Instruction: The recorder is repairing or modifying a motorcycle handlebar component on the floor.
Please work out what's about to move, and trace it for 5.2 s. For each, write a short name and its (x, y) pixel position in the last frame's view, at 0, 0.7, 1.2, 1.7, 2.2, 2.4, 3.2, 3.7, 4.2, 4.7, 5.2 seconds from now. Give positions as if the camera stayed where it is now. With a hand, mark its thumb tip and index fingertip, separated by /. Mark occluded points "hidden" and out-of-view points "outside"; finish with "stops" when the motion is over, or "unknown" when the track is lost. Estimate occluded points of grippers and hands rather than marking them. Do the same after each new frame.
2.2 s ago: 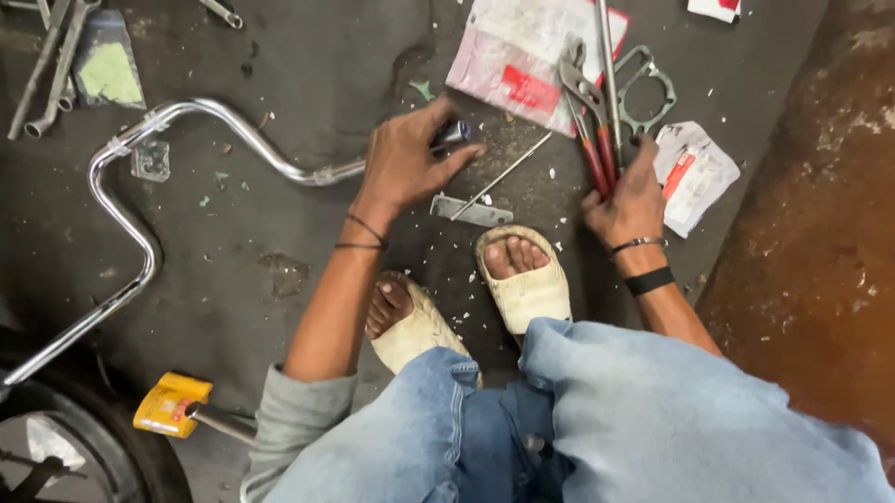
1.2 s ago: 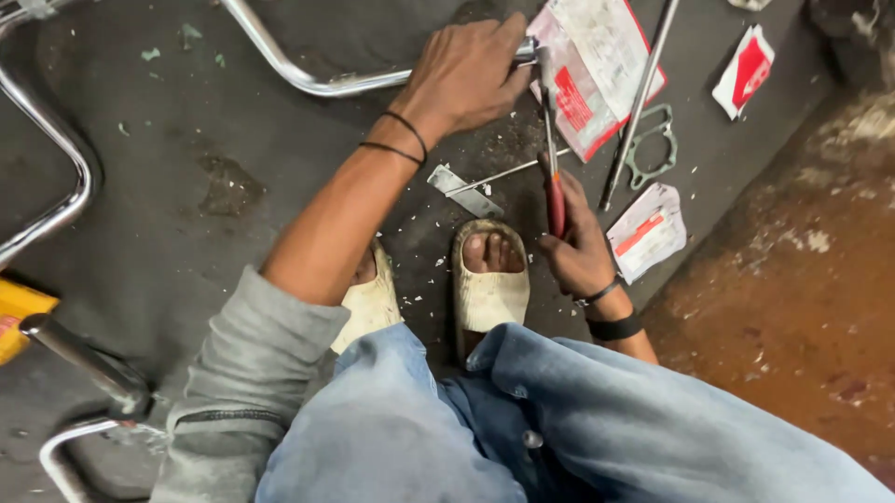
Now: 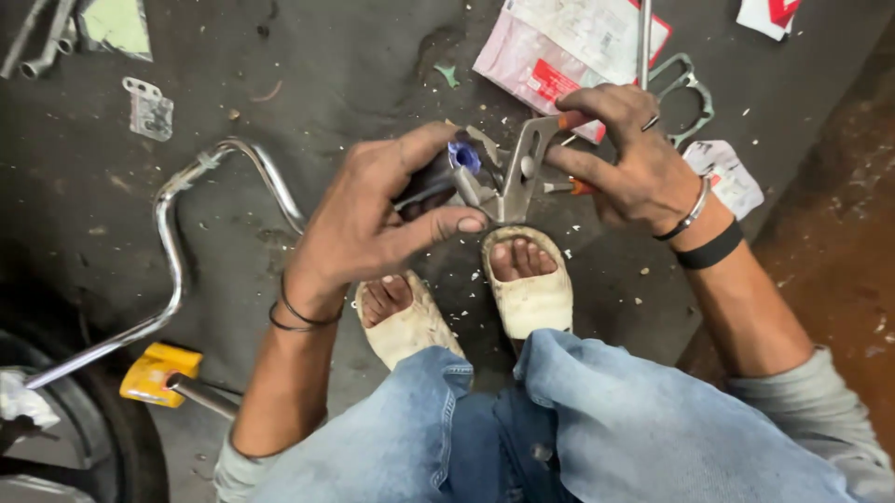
chrome motorcycle handlebar: (193, 170) (196, 172) (207, 164) (210, 168) (185, 182) (174, 199) (137, 210) (129, 211) (118, 233) (124, 247) (121, 263)
red-handled groove-joint pliers: (543, 151) (559, 170) (553, 173) (538, 162) (457, 143) (439, 113) (534, 147) (537, 146) (547, 165) (566, 167) (586, 147)
left hand: (480, 225)/(461, 133) (494, 247)/(477, 183) (496, 245)/(476, 176) (507, 238)/(488, 185) (491, 227)/(471, 188) (479, 243)/(466, 197) (491, 252)/(460, 118) (494, 258)/(459, 147) (500, 277)/(469, 160) (508, 301)/(484, 183) (528, 313)/(414, 142)
right hand: (583, 171)/(553, 149) (577, 149)/(605, 122) (576, 156)/(577, 141) (597, 155)/(557, 107) (481, 253)/(443, 217) (464, 235)/(423, 155) (620, 177)/(541, 147) (594, 155)/(534, 140) (597, 153)/(554, 128) (550, 145)/(551, 92) (535, 114)/(566, 83)

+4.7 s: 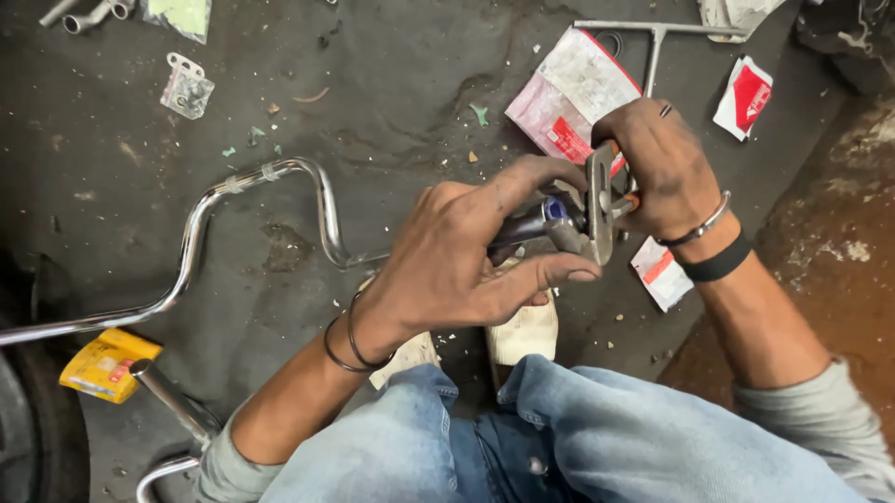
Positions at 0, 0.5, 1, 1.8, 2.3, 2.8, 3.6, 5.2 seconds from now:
chrome motorcycle handlebar: (249, 179) (237, 194) (217, 218) (216, 199) (228, 136) (224, 135) (249, 124) (355, 198)
red-handled groove-joint pliers: (601, 196) (616, 183) (635, 168) (637, 106) (578, 205) (571, 168) (576, 176) (577, 155)
left hand: (590, 278)/(578, 179) (600, 293)/(538, 133) (607, 309)/(531, 119) (601, 285)/(536, 112) (536, 190)/(539, 157) (533, 140)/(534, 104) (549, 162)/(543, 118) (554, 160)/(490, 96)
right hand: (587, 176)/(601, 131) (576, 150)/(608, 128) (583, 131)/(623, 116) (597, 126)/(602, 124) (560, 221)/(562, 229) (577, 233)/(562, 167) (598, 226)/(588, 175) (577, 179)/(572, 163)

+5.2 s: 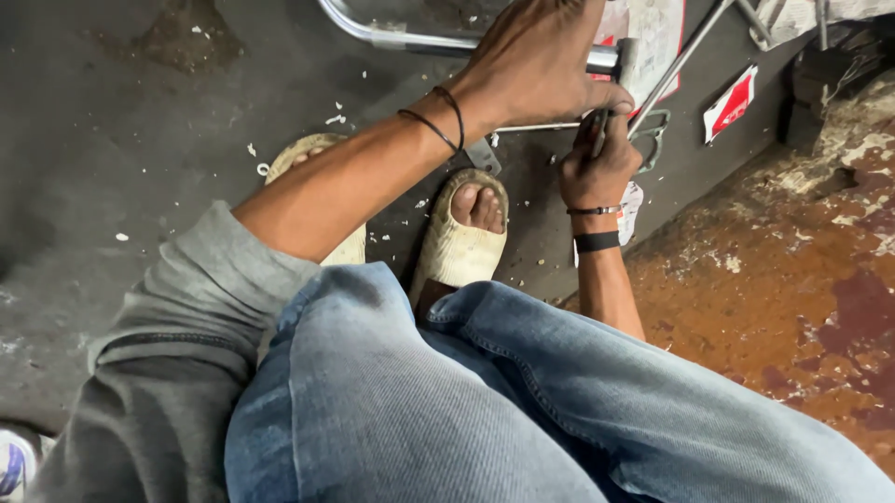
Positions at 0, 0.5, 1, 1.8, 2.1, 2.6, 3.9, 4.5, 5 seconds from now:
chrome motorcycle handlebar: (350, 28) outside outside outside outside outside outside outside outside
red-handled groove-joint pliers: (610, 105) (598, 110) (593, 102) (573, 148) (614, 157) (609, 183) (636, 191) (622, 187) (655, 163)
left hand: (617, 105)/outside (613, 104)/(609, 23) (606, 93)/(593, 22) (616, 90)/(636, 45) (641, 94)/(668, 50) (587, 85)/(628, 44) (532, 107)/(577, 84) (540, 106)/(576, 75) (659, 138)/(654, 118)
right hand: (595, 131)/(601, 111) (579, 114)/(588, 138) (581, 106)/(583, 135) (551, 168)/(552, 172) (599, 196)/(588, 196) (617, 203)/(588, 207) (653, 191)/(625, 209) (616, 197)/(617, 215) (647, 188)/(614, 181)

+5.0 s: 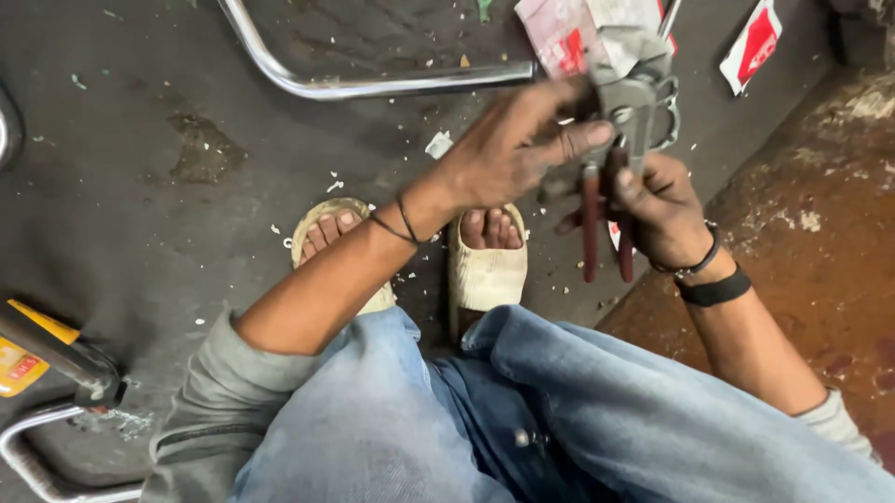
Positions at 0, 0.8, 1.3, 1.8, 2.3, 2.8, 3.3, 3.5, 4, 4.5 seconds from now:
chrome motorcycle handlebar: (249, 39) (249, 39) (252, 41) (254, 46) (254, 49) (274, 69) (315, 91) (328, 96) (269, 107) (253, 90)
red-handled groove-joint pliers: (615, 147) (623, 149) (594, 168) (598, 166) (606, 167) (589, 186) (579, 203) (573, 201) (627, 121) (621, 156)
left hand: (595, 124)/(595, 102) (607, 70)/(601, 75) (519, 111)/(510, 67) (530, 119)/(513, 70) (523, 119)/(518, 71) (517, 137)/(506, 94) (508, 166)/(492, 121) (493, 157)/(478, 123) (476, 149)/(465, 136) (471, 134)/(467, 119)
right hand: (620, 173)/(589, 173) (565, 206)/(558, 186) (634, 236)/(586, 206) (647, 221)/(602, 210) (656, 229)/(604, 212) (620, 242)/(594, 205) (564, 234)/(574, 244) (563, 234)/(576, 245) (651, 127)/(664, 97) (625, 163)/(627, 192)

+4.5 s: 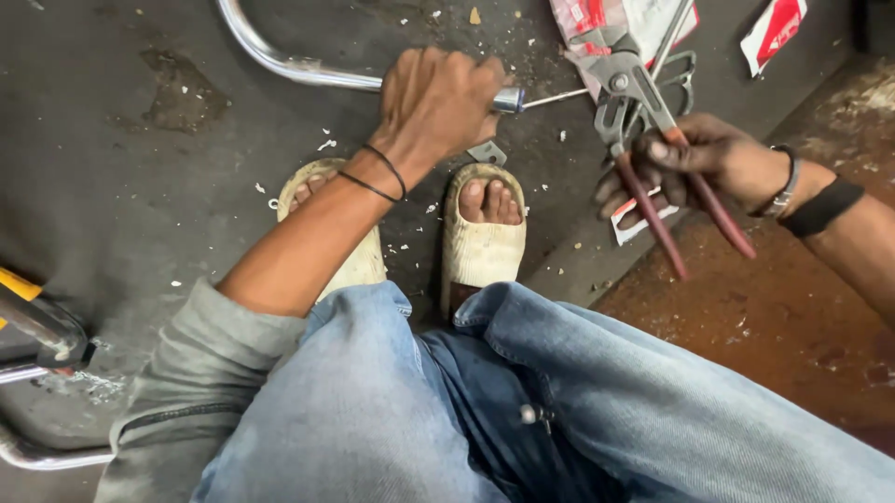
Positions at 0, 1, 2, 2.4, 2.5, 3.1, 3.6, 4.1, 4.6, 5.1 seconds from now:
chrome motorcycle handlebar: (245, 34) (269, 60) (316, 106) (258, 76) (245, 66) (261, 79) (246, 62) (244, 50) (254, 52) (283, 35)
red-handled groove-joint pliers: (646, 137) (599, 137) (621, 69) (697, 72) (642, 129) (597, 174) (596, 175) (587, 168) (569, 176) (575, 149)
left hand: (485, 103)/(482, 86) (479, 96)/(468, 84) (480, 148)/(469, 124) (473, 142)/(465, 121) (478, 138)/(465, 114) (483, 136)/(468, 108) (472, 128)/(464, 111) (478, 129)/(462, 108) (485, 129)/(469, 105) (504, 114)/(493, 75)
right hand: (650, 145)/(648, 177) (577, 177)/(597, 188) (679, 55)/(672, 35) (698, 77)/(686, 84) (654, 144)/(643, 162) (608, 192)/(596, 220) (601, 191)/(592, 223) (571, 185)/(582, 209) (536, 201)/(552, 221) (543, 179)/(548, 186)

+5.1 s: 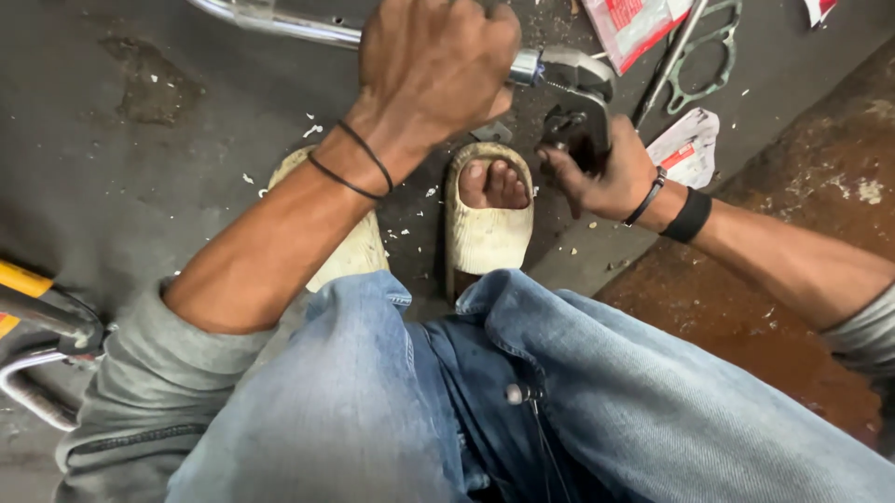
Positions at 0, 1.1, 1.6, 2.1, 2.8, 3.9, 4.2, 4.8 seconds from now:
chrome motorcycle handlebar: (238, 13) outside outside outside outside outside outside hidden
red-handled groove-joint pliers: (582, 123) (590, 73) (607, 56) (745, 88) (781, 39) (771, 13) (688, 20) (604, 26)
left hand: (499, 87)/(484, 44) (584, 0)/outside outside outside outside (615, 45)/(595, 25) (633, 113)/(631, 73) unknown
right hand: (545, 158)/(551, 164) (508, 89)/(527, 90) (576, 65)/(585, 87) (731, 193)/(684, 138) (795, 144)/(736, 94) (751, 95)/(814, 48) unknown

